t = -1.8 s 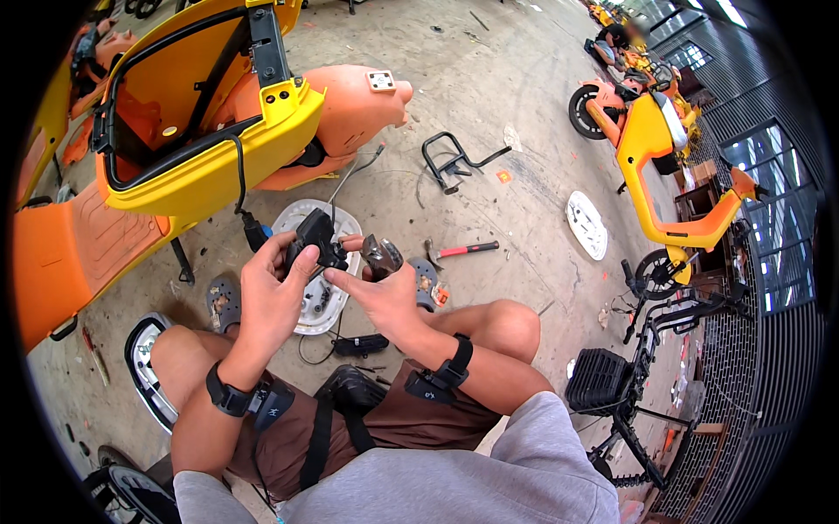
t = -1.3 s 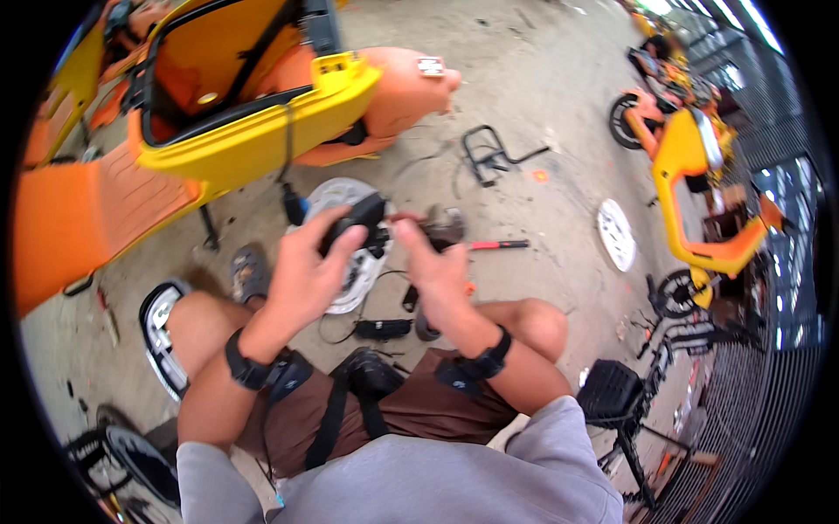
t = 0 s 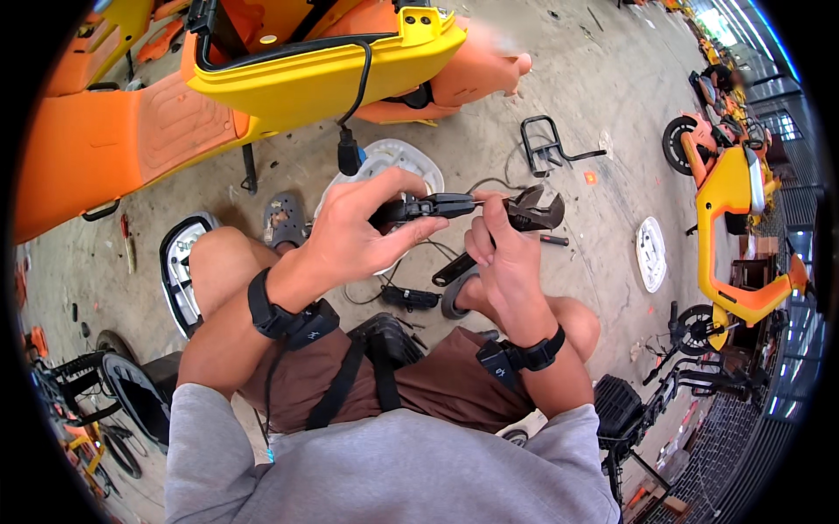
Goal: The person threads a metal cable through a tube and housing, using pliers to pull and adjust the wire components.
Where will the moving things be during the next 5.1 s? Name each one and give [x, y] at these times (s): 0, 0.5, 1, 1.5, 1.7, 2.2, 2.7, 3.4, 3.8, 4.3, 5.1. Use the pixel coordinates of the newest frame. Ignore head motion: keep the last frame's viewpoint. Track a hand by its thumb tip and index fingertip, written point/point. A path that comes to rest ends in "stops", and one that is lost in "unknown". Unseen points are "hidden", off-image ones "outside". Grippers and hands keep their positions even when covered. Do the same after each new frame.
black brake lever assembly: [430, 207] [439, 208] [434, 202] [442, 201] [442, 198] [433, 198] [436, 211] [386, 175] [379, 190] [377, 203] [384, 204]
adjustable wrench: [505, 233] [504, 231] [506, 231] [525, 229] [501, 230] [503, 235] [512, 226] [537, 224] [647, 314] hidden hidden
thin steel cable: [496, 199] [501, 199] [497, 196] [526, 195] [502, 195] [506, 191] [515, 190] [462, 110] [463, 141] [468, 143] [474, 144]
left hand: [438, 228]/[421, 200] [430, 217]/[429, 197] [413, 208]/[413, 190] [429, 217]/[426, 194] [426, 213]/[427, 194] [437, 226]/[426, 183] [441, 219]/[440, 191] [391, 160]/[379, 155] [392, 191]/[377, 179] [387, 207]/[379, 191] [390, 211]/[383, 192]
right hand: [491, 200]/[472, 197] [461, 215]/[460, 191] [493, 197]/[471, 197] [502, 191]/[492, 204] [495, 189]/[488, 201] [500, 187]/[485, 198] [499, 187]/[487, 196] [561, 172]/[544, 179] [682, 284]/[672, 286] [476, 361]/[484, 365] [474, 354]/[477, 350]

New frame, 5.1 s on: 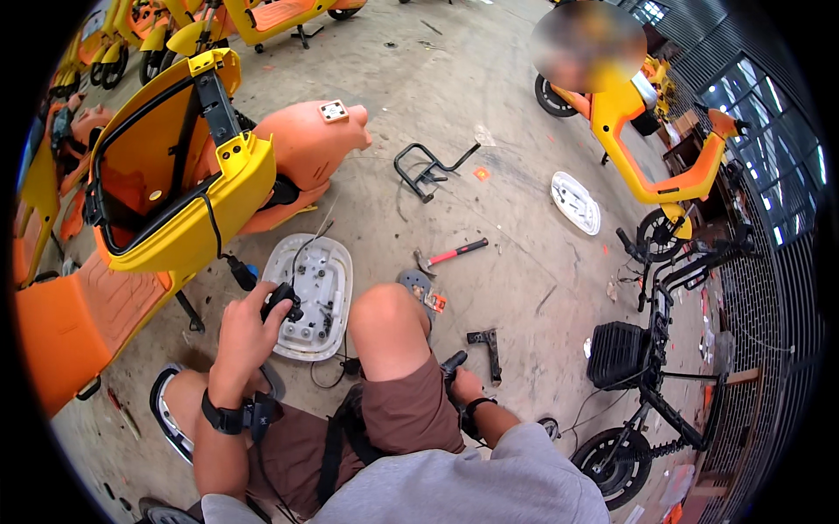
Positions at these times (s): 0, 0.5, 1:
right hand: [457, 380]/[458, 375] [555, 358]/[530, 361] outside/[598, 520]

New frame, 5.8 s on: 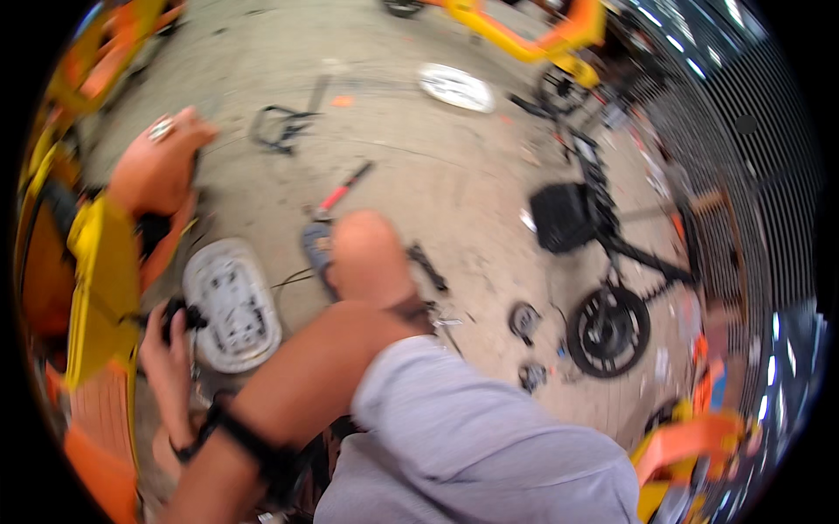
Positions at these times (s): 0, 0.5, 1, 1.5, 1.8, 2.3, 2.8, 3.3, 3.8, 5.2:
black brake lever assembly: [178, 317] [159, 302] [169, 280] [178, 294] [175, 307] [178, 309] [178, 311] [182, 314] stops
thin steel cable: hidden [154, 242] [171, 219] [181, 214] [192, 220] [195, 191] [195, 206] [204, 229] [205, 229] [203, 199]
long silver axle bolt: hidden [157, 385] hidden hidden hidden hidden [157, 315] [157, 316] [162, 317] hidden
left hand: [177, 316]/[170, 307] [162, 309]/[152, 303] [178, 308]/[146, 277] [188, 320]/[163, 299] [191, 319]/[161, 294] [188, 333]/[161, 307] [183, 339]/[157, 309] [183, 348]/[160, 312] [189, 348]/[161, 313] [195, 322]/[176, 309]
right hand: outside [182, 270]/[184, 273] [181, 277]/[167, 260] [190, 292]/[177, 274] [186, 306]/[170, 290] [185, 264]/[182, 280] [195, 285]/[185, 277] [203, 309]/[184, 289] [198, 305]/[190, 287] [169, 315]/[165, 306]

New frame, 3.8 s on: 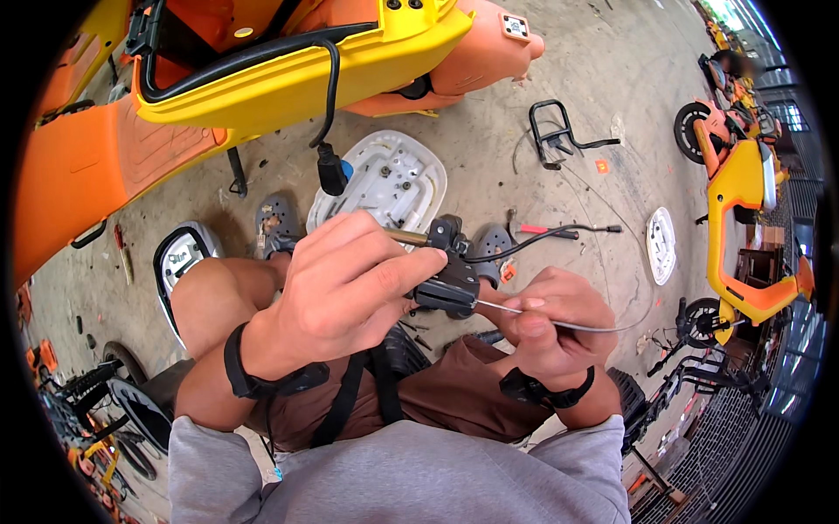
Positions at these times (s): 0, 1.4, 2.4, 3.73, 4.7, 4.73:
black brake lever assembly: [447, 280] [425, 264] [377, 240] [357, 279] [352, 270] [353, 272]
thin steel cable: [629, 324] [605, 238] [545, 182] [603, 185] [639, 289] [642, 290]
left hand: [392, 290]/[433, 253] [433, 281]/[437, 252] [418, 242]/[394, 229] [370, 274]/[357, 267] [389, 263]/[368, 253] [386, 261]/[363, 252]
right hand: [501, 316]/[521, 301] [448, 274]/[458, 265] [556, 179]/[518, 170] [626, 182]/[605, 156] [701, 285]/[701, 270] [703, 294]/[703, 278]

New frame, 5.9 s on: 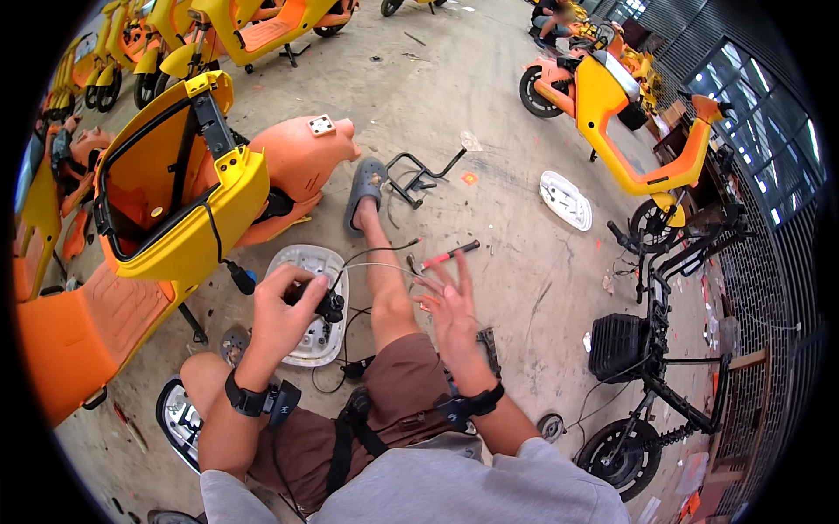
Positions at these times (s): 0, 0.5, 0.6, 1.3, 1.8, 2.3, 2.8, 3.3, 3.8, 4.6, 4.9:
black brake lever assembly: [316, 299] [337, 334] [341, 330] [342, 301] [330, 309] [315, 309] [304, 304] [293, 303] [296, 307] [298, 310] [304, 304]
thin steel cable: [400, 269] [378, 274] [464, 269] [434, 257] [418, 264] [417, 236] [305, 245] [294, 252] [284, 259] hidden hidden
long silver axle bolt: hidden [356, 365] [360, 367] [366, 357] [356, 360] [358, 353] [346, 349] [335, 336] [329, 316] [321, 295] [313, 293]
left hand: [324, 283]/[314, 287] [321, 299]/[331, 315] [326, 311]/[334, 304] [334, 335]/[338, 343] [325, 339]/[308, 310] [314, 335]/[292, 285] [305, 329]/[290, 288] [299, 328]/[282, 290] [302, 331]/[281, 288] [302, 334]/[289, 299] [301, 329]/[300, 307]
right hand: [453, 290]/[460, 253] [360, 362]/[347, 324] [361, 349]/[352, 325] [396, 303]/[350, 313] [366, 315]/[342, 312] [344, 305]/[333, 295] [356, 322]/[330, 326] [342, 349]/[335, 327] [343, 345]/[340, 318] [329, 338]/[336, 310] [338, 333]/[339, 312]

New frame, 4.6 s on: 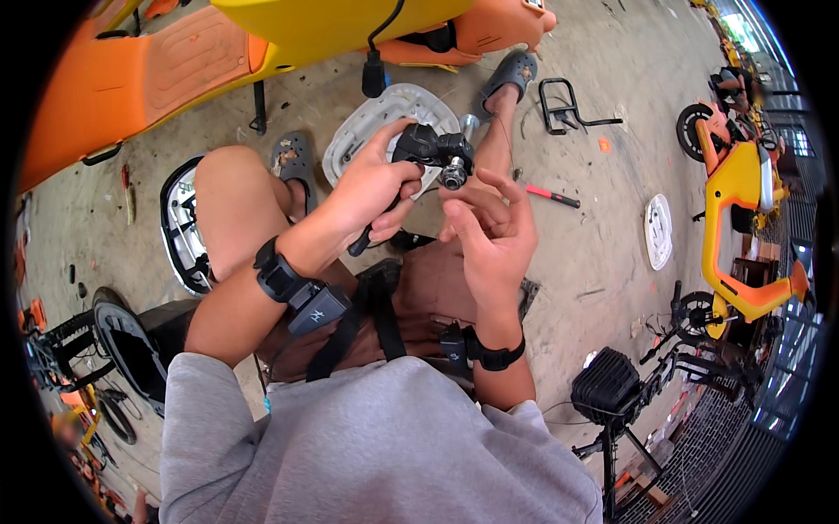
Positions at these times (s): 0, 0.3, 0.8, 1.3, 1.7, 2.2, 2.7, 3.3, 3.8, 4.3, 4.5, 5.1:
black brake lever assembly: [422, 147] [430, 145] [424, 136] [433, 143] [429, 142] [424, 143] [420, 143] [421, 145] [420, 150] [436, 157] [448, 153] [448, 140]
long silver axle bolt: [461, 148] [450, 141] [432, 134] [459, 121] [460, 124] [455, 123] [470, 136] [473, 130] [466, 130] [472, 142] [482, 135] [501, 116]
left hand: [414, 176]/[414, 130] [413, 170]/[417, 146] [412, 165]/[411, 158] [425, 171]/[431, 128] [422, 172]/[422, 123] [417, 174]/[417, 120] [416, 174]/[411, 117] [416, 174]/[410, 119] [417, 180]/[408, 126] [422, 184]/[429, 149] [433, 182]/[442, 150] [433, 169]/[449, 112]
right hand: [453, 202]/[477, 175] [464, 202]/[474, 180] [451, 203]/[453, 188] [463, 201]/[465, 188] [457, 189]/[479, 173] [457, 186]/[474, 173] [448, 188]/[466, 179] [447, 186]/[462, 179] [453, 183]/[465, 179] [453, 181]/[463, 173] [464, 177]/[476, 164] [541, 167]/[525, 146]

